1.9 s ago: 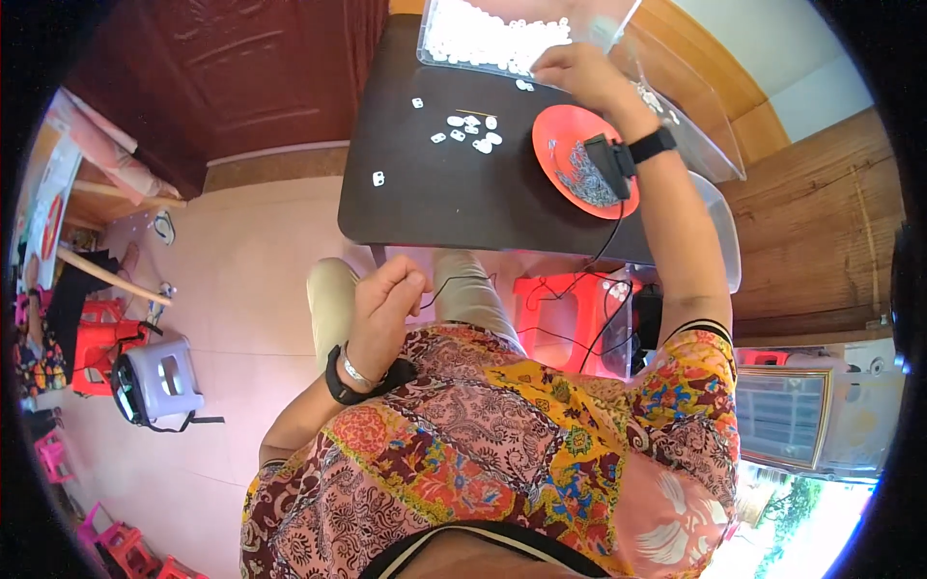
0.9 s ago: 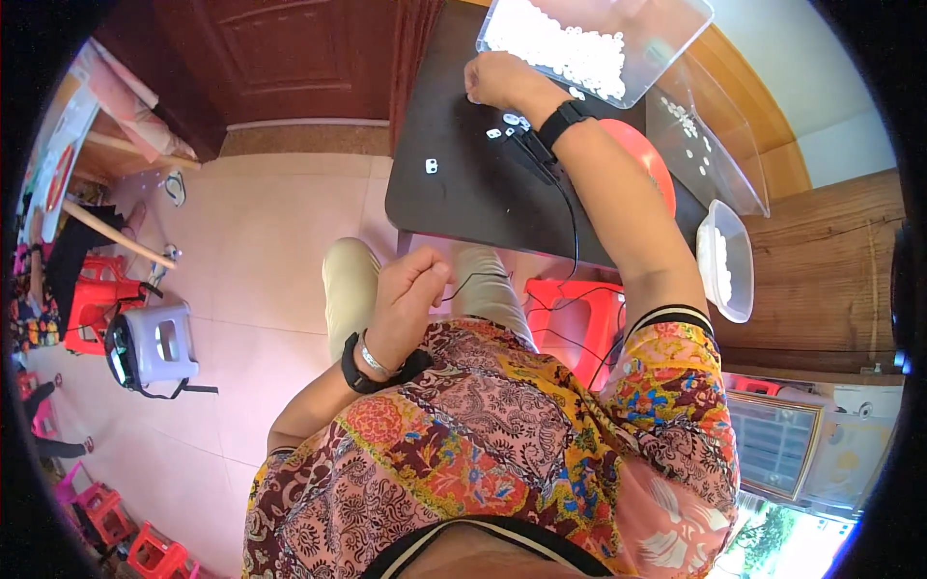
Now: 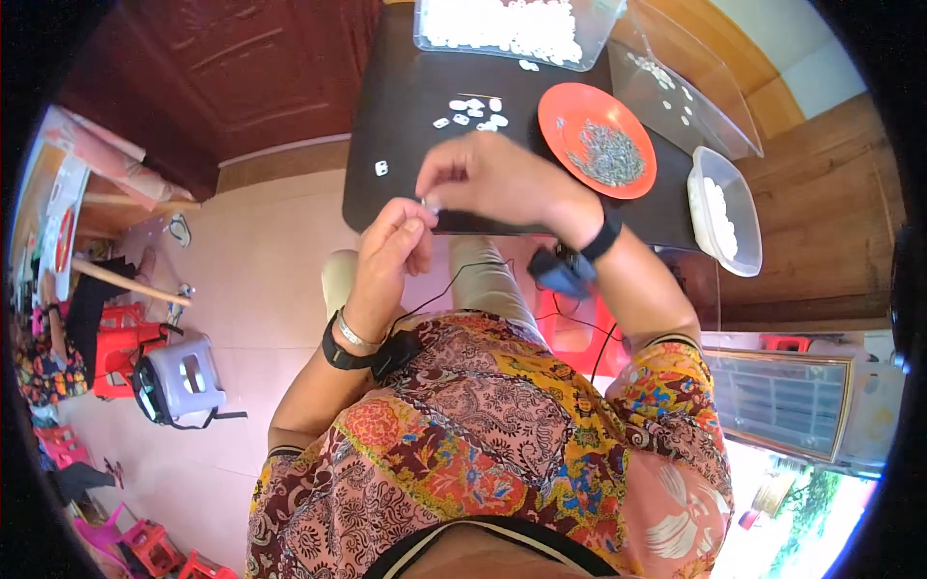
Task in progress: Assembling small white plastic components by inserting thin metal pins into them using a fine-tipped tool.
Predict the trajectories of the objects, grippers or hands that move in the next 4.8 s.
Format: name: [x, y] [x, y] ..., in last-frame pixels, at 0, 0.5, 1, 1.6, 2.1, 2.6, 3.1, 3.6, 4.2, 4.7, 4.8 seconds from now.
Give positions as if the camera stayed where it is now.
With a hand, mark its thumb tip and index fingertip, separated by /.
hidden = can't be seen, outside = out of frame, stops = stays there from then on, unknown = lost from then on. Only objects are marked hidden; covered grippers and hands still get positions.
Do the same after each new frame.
white two-hole plastic insert: [430, 204] [469, 241] [462, 244] [427, 243] [428, 237] [435, 236] [434, 241] [431, 242] [424, 236] stops
thin metal spring pin: hidden hidden hidden hidden hidden [466, 199] [439, 235] [435, 232] [429, 229] [426, 237] [425, 238]
left hand: [415, 218]/[428, 227] [456, 234]/[464, 246] [455, 243]/[455, 259] [422, 243]/[429, 257] [423, 238]/[431, 252] [434, 240]/[438, 253] [431, 248]/[435, 256] [433, 250]/[433, 260] [421, 240]/[424, 253] [422, 248]/[422, 264] [422, 248]/[423, 264]
right hand: [433, 198]/[432, 190] [478, 236]/[473, 226] [506, 226]/[498, 215] [571, 134]/[572, 133] [601, 111]/[598, 109] [485, 198]/[478, 201] [446, 231]/[445, 237] [444, 235]/[446, 239] [440, 223]/[433, 221] [433, 236]/[437, 237] [433, 235]/[437, 237]

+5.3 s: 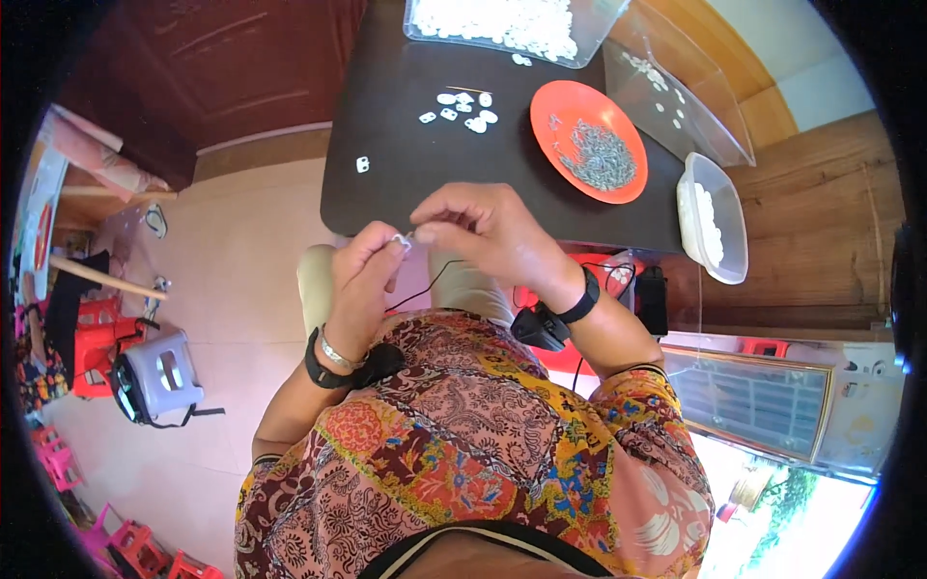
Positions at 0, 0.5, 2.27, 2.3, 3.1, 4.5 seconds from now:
white two-hole plastic insert: [401, 242] [391, 240] [378, 229] [376, 232] [361, 245] [366, 246]
thin metal spring pin: [408, 234] [397, 231] [383, 219] [380, 221] [366, 236] [370, 237]
white oval plastic housing: [488, 117] [488, 117] [398, 204] [396, 205] [369, 224] [373, 225]
left hand: [397, 245]/[401, 259] [384, 239]/[390, 253] [376, 234]/[389, 247] [372, 236]/[385, 248] [359, 251]/[364, 266] [365, 254]/[373, 262]
right hand: [433, 227]/[433, 225] [580, 129]/[582, 124] [416, 203]/[396, 188] [414, 205]/[394, 191] [383, 222]/[369, 213] [389, 224]/[375, 214]

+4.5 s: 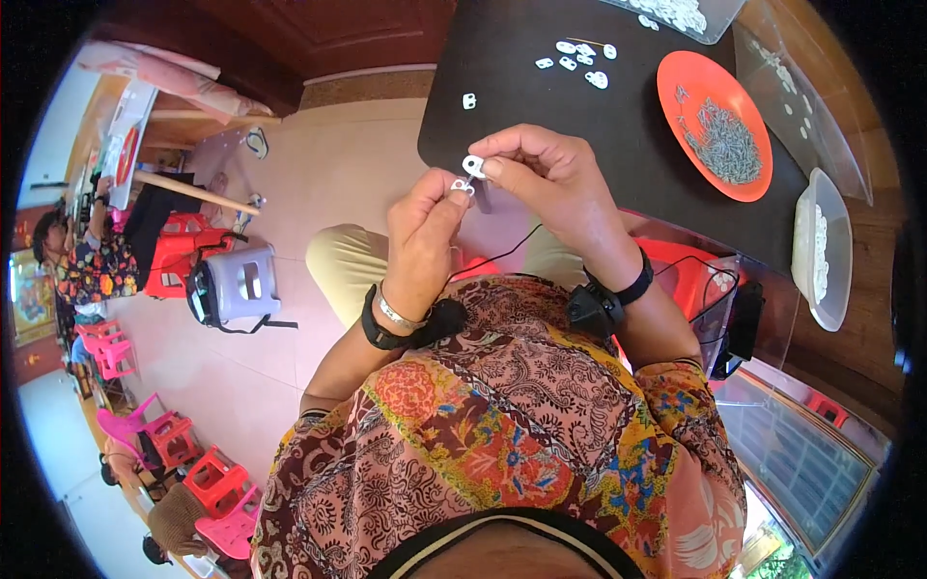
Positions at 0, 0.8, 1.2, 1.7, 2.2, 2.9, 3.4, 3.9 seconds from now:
white two-hole plastic insert: [462, 187] [462, 190] [458, 191] [465, 198] [467, 202] [466, 211] stops
white oval plastic housing: [474, 166] [470, 173] [461, 180] [465, 186] [467, 191] [466, 204] stops
left hand: [459, 195]/[467, 205] [459, 199]/[471, 210] [453, 196]/[472, 203] [440, 185]/[468, 192] [446, 186]/[470, 195] [441, 200]/[469, 207] stops
right hand: [489, 168]/[476, 155] [481, 177]/[471, 166] [474, 193]/[461, 174] [486, 200]/[467, 172] [476, 210]/[465, 176] [463, 224]/[460, 195] [457, 226]/[453, 211] [463, 221]/[459, 185]

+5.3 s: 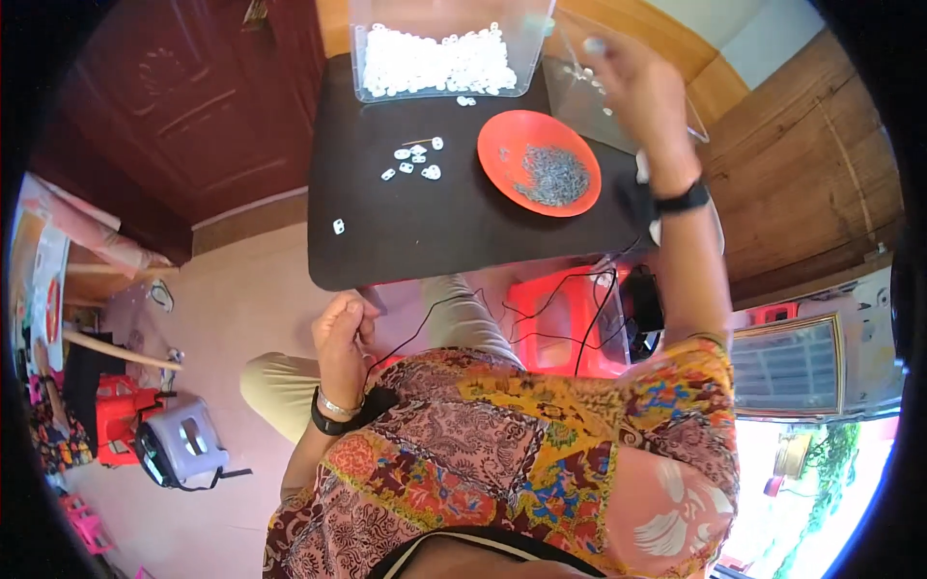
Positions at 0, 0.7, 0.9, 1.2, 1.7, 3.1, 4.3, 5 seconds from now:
white two-hole plastic insert: [419, 159] [419, 159] [417, 158] [415, 155] [409, 283] [379, 301] [361, 288] [357, 307]
thin metal spring pin: hidden hidden hidden hidden hidden hidden [503, 165] [429, 228]
left hand: [355, 302]/[373, 315] [355, 324]/[373, 338] [357, 322]/[373, 333] [362, 305]/[375, 313] [407, 289]/[413, 295] [370, 305]/[376, 312] [359, 291]/[364, 298] [357, 312]/[365, 316]
right hand: [591, 64]/[596, 45] [428, 155]/[426, 149] [428, 156]/[429, 150] [420, 158]/[423, 156] [419, 283]/[421, 278] [515, 148]/[518, 143] [500, 149]/[498, 155] [356, 289]/[366, 296]

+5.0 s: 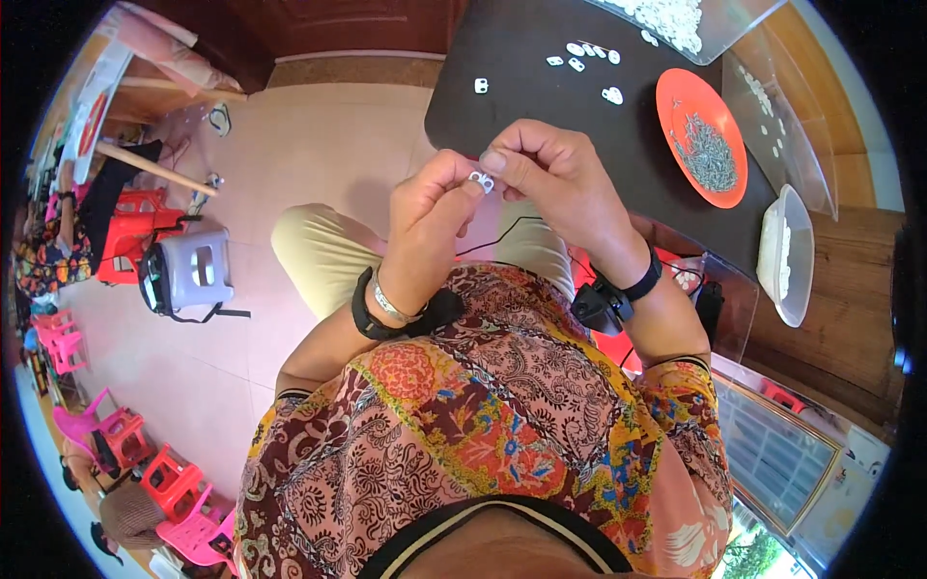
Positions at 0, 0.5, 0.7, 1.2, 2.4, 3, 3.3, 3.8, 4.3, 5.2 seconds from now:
white two-hole plastic insert: [482, 181] [470, 183] [472, 178] [417, 171] [477, 167] [469, 172] [473, 173] [474, 174] [477, 179] [490, 179]
thin metal spring pin: [591, 136] [510, 158] [478, 170] [423, 161] [484, 157] [476, 163] hidden hidden hidden hidden
white oval plastic housing: [616, 96] [616, 96] [616, 96] [616, 96] [529, 119] [483, 150] [473, 161] [474, 161] [477, 171] [489, 175]
left hand: [474, 187]/[480, 194] [472, 189]/[477, 202] [466, 182]/[467, 198] [409, 171]/[414, 182] [470, 168]/[472, 184] [464, 173]/[466, 186] [462, 177]/[464, 192] [458, 166]/[467, 181] [459, 164]/[476, 183] [454, 175]/[468, 199]
right hand: [489, 160]/[493, 173] [483, 173]/[494, 180] [496, 159]/[497, 157] [636, 86]/[634, 76] [539, 120]/[525, 104] [495, 148]/[483, 135] [489, 160]/[477, 150] [482, 185]/[473, 148] [480, 191]/[479, 159] [512, 190]/[512, 179]

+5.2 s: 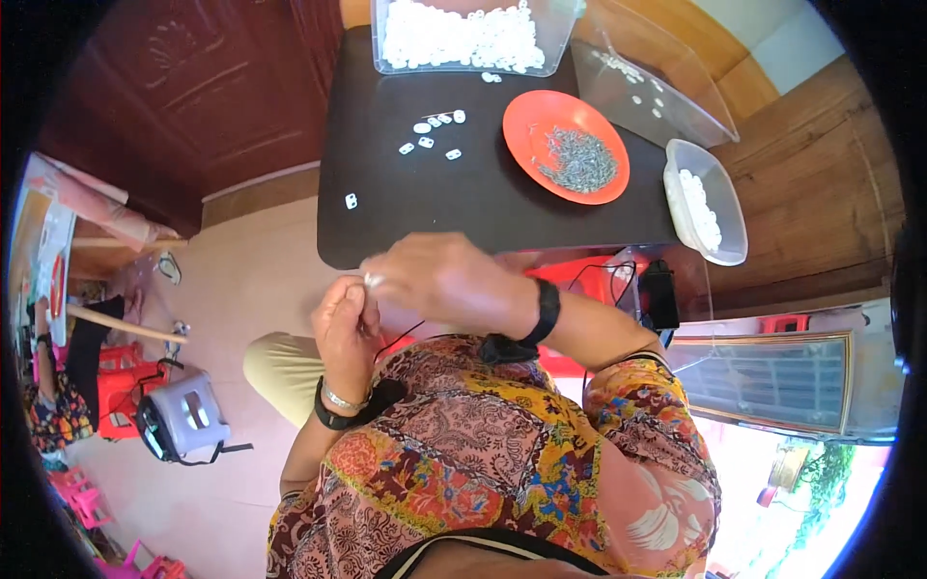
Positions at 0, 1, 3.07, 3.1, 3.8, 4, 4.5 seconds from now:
white two-hole plastic insert: [426, 142] [426, 142] [354, 273] [353, 273] [361, 271] [364, 266] [362, 278]
left hand: [349, 287]/[368, 301] [343, 296]/[363, 306] [338, 279]/[348, 289] [337, 279]/[347, 289] [348, 280]/[350, 289] stops
right hand: [394, 283]/[389, 275] [460, 115]/[466, 107] [408, 177]/[407, 165] [418, 160]/[418, 149] [437, 135]/[439, 131] [445, 136]/[447, 131] [519, 59]/[512, 57]

